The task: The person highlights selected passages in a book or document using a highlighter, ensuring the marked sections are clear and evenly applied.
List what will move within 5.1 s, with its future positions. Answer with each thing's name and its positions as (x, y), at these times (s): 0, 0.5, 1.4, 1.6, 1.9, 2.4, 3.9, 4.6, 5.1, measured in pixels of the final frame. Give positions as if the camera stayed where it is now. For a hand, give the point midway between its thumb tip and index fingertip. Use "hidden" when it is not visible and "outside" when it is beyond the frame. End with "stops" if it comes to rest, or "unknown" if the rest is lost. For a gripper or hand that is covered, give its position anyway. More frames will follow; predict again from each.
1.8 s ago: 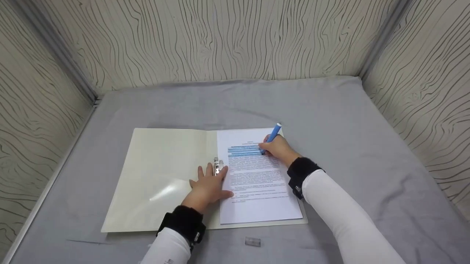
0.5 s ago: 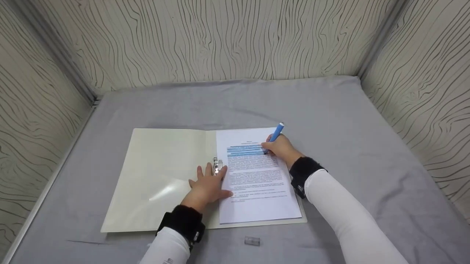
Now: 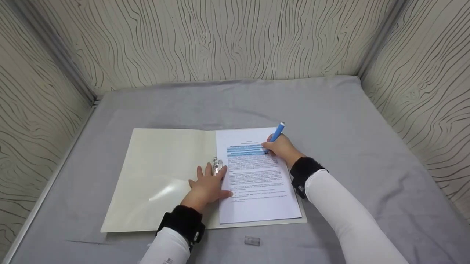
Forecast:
blue highlighter: (275, 137) (275, 137) (277, 137) (277, 137) (278, 138) (280, 138) (286, 137) (280, 134) (238, 139)
right hand: (271, 151) (272, 151) (273, 151) (273, 151) (274, 151) (276, 151) (281, 150) (274, 148) (236, 153)

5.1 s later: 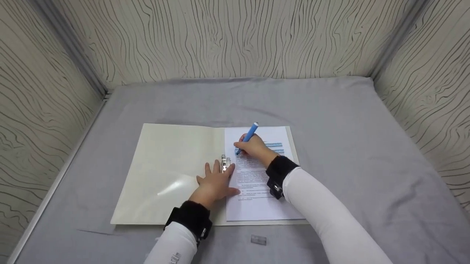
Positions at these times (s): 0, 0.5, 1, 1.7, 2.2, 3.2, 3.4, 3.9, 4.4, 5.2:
right hand: (244, 151) (241, 153) (240, 154) (241, 155) (242, 154) (245, 155) (245, 154) (247, 154) (249, 154) (253, 154)

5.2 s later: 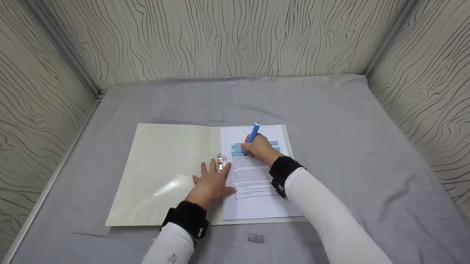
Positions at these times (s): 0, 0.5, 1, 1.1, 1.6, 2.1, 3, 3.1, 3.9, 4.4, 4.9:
blue highlighter: (252, 137) (254, 137) (256, 137) (256, 137) (258, 137) (260, 137) (264, 137) (264, 137) (266, 137) stops
right hand: (250, 152) (251, 152) (254, 152) (254, 152) (256, 152) (258, 152) (262, 152) (262, 152) (264, 152) stops

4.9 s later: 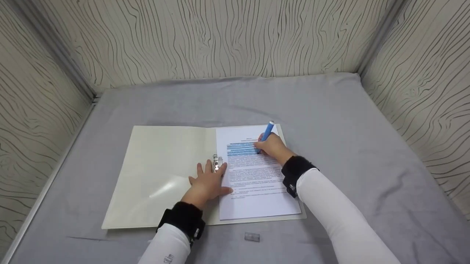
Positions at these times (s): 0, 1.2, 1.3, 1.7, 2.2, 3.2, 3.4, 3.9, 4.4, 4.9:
blue highlighter: (265, 136) (270, 136) (270, 136) (272, 136) (274, 136) (277, 137) stops
right hand: (263, 151) (267, 150) (267, 150) (269, 150) (271, 150) (274, 150) stops

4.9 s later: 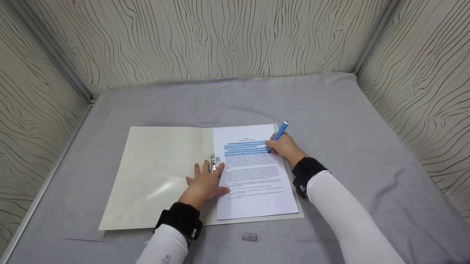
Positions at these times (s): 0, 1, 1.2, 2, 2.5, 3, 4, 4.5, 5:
blue highlighter: (278, 136) (284, 136) (287, 136) (269, 133) (237, 141) (234, 142) (235, 141) (238, 140) (239, 140)
right hand: (274, 149) (280, 149) (280, 148) (264, 146) (233, 153) (230, 155) (234, 155) stops

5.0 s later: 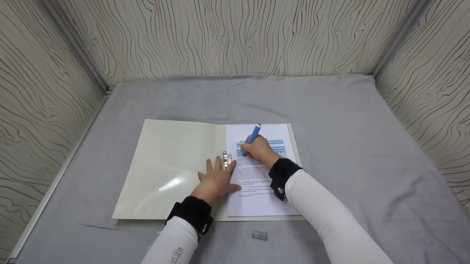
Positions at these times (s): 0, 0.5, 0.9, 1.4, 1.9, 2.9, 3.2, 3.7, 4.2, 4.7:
blue highlighter: (252, 139) (253, 139) (255, 139) (257, 139) (258, 139) (263, 139) (265, 138) (266, 139) stops
right hand: (249, 153) (251, 153) (252, 152) (254, 152) (255, 152) (261, 152) (262, 152) (263, 152) stops

